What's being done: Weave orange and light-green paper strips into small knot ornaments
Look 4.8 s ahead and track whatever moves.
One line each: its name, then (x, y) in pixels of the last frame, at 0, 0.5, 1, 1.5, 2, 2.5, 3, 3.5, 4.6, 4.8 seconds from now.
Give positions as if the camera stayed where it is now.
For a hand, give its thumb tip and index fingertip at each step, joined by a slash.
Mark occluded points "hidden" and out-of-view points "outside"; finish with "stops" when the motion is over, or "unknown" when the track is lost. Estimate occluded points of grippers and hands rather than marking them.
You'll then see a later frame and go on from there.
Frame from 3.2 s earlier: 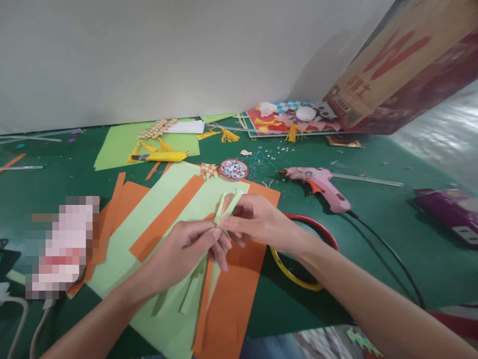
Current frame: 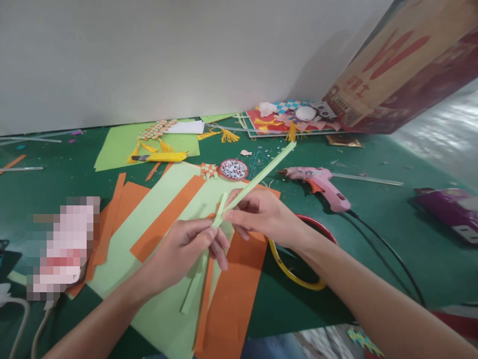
light-green paper strip: (250, 185) (252, 182) (264, 171) (284, 156) (224, 244) (206, 250) (201, 240) (205, 242) (202, 235) (202, 237)
light-green paper strip: (206, 253) (207, 253) (207, 253) (204, 253) (204, 253) (204, 253) (196, 247) (193, 249) (194, 235) (195, 235)
narrow orange paper strip: (206, 291) (206, 291) (206, 291) (206, 291) (206, 291) (206, 291) (207, 275) (207, 281) (213, 264) (213, 265)
left hand: (214, 230)/(223, 253) (215, 229)/(223, 251) (214, 230)/(223, 254) (213, 226)/(220, 251) (199, 206)/(201, 204) (203, 218)/(204, 215) (200, 211)/(203, 209) (197, 226)/(212, 219) (212, 226)/(211, 205) (211, 226)/(214, 205)
right hand: (220, 217)/(231, 226) (222, 214)/(233, 222) (223, 213)/(234, 220) (245, 182)/(267, 199) (226, 271)/(243, 280) (224, 216)/(231, 231) (228, 217)/(207, 213) (220, 220)/(213, 227) (226, 220)/(218, 227) (224, 222)/(221, 230)

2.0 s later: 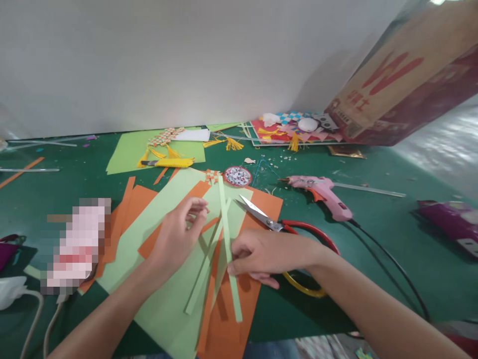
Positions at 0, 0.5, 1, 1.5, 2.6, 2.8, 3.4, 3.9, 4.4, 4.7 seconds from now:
light-green paper strip: (229, 246) (211, 252) (207, 241) (210, 244) (207, 238) (207, 239) (202, 238) stops
light-green paper strip: (210, 254) (210, 254) (202, 248) (198, 250) (199, 237) stops
narrow orange paper strip: (211, 291) (211, 291) (212, 275) (211, 281) (217, 266) (217, 266) (205, 260) stops
narrow orange paper strip: hidden hidden (182, 288) (177, 296) (186, 288) stops
wide orange paper strip: (173, 220) (173, 220) (173, 220) (173, 220) (173, 220) (173, 220) (173, 220) (174, 219) (173, 219) (144, 208)
left hand: (206, 209)/(207, 208) (209, 220)/(209, 218) (206, 214)/(209, 212) (203, 229)/(217, 222) (217, 229)/(216, 209) (216, 229)/(219, 209) (207, 230)/(220, 207) (177, 213)/(183, 195) (171, 222)/(188, 207) (143, 210)/(157, 204)
right hand: (230, 272)/(247, 281) (229, 220)/(235, 235) (232, 221)/(212, 216) (225, 223)/(218, 231) (230, 224)/(222, 230) (228, 226)/(225, 234) (246, 202)/(236, 201) (211, 245)/(197, 233) (207, 252)/(196, 236) (207, 253)/(197, 235)

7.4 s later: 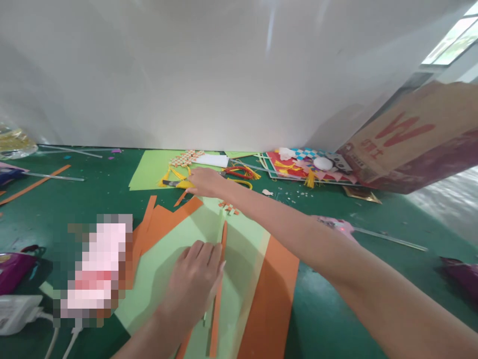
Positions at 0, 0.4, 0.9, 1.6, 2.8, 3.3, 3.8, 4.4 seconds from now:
light-green paper strip: (214, 259) (213, 260) (204, 266) (204, 261) (213, 265) stops
light-green paper strip: hidden hidden (198, 260) (198, 255) (205, 257) (205, 257) (205, 257) (193, 247)
narrow orange paper strip: (219, 286) (219, 286) (221, 287) (225, 280) (228, 283) (228, 283) (228, 280) (227, 272)
narrow orange paper strip: (190, 326) (190, 326) (191, 318) (193, 315) (200, 306) (199, 314) stops
yellow utility knife: (187, 184) (196, 181) (243, 214) (226, 222) (225, 226) (224, 227) (220, 221) (225, 205)
left hand: (218, 258)/(220, 248) (208, 251)/(217, 248) (231, 274)/(236, 259) (233, 281)/(232, 257) (225, 352)/(239, 323) (229, 306)/(231, 299) (225, 306)/(229, 294) (229, 310)/(230, 295)
right hand: (187, 189)/(193, 183) (199, 183)/(199, 178) (248, 223)/(249, 222) (230, 231)/(228, 221) (225, 253)/(224, 221) (222, 267)/(222, 223) (223, 243)/(218, 212) (223, 220)/(216, 191)

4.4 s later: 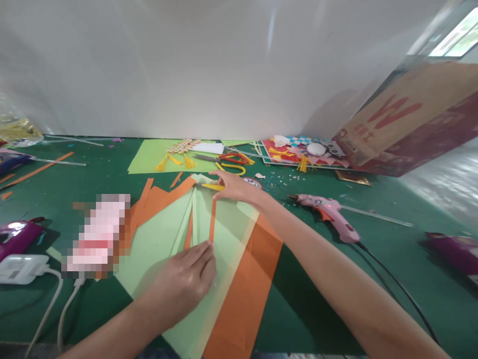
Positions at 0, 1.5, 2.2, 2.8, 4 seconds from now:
light-green paper strip: (184, 221) (189, 212) stops
narrow orange paper strip: (211, 237) (205, 213) stops
yellow utility knife: (217, 186) (237, 189) (247, 222) (247, 226) (248, 264)
left hand: (212, 268)/(214, 258) (205, 233)/(210, 224) (211, 243)/(210, 229) (202, 238)/(208, 238) (210, 243)/(212, 243)
right hand: (214, 199)/(208, 174) (237, 194)/(232, 188) (246, 225)/(240, 219) (248, 231)/(240, 224) (258, 270)/(241, 260)

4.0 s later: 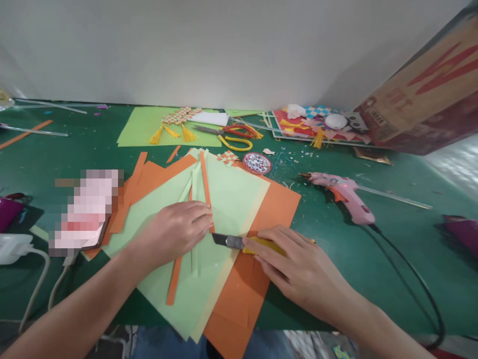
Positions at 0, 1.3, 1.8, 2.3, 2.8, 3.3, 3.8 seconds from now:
yellow utility knife: (251, 245) (241, 256) (240, 254) (239, 249) (239, 250) (240, 245) (242, 249)
right hand: (262, 252)/(243, 241) (252, 271)/(236, 257) (252, 264)/(235, 246) (250, 259)/(234, 242) (250, 264)/(235, 246) (251, 254)/(236, 235) (255, 261)/(237, 241)

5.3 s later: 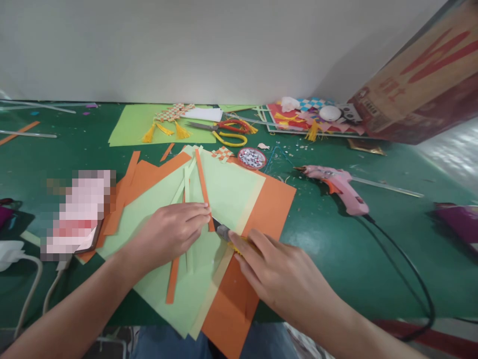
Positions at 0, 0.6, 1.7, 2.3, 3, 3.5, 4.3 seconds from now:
left hand: (202, 223)/(210, 220) (201, 225)/(213, 225) (199, 225)/(211, 228) (195, 222)/(211, 225) (198, 225)/(212, 226) (221, 236)/(216, 213) (219, 241)/(211, 208)
right hand: (248, 255)/(232, 236) (251, 268)/(235, 252) (246, 262)/(232, 238) (247, 262)/(232, 237) (247, 261)/(232, 241) (244, 267)/(232, 243) (247, 265)/(234, 247)

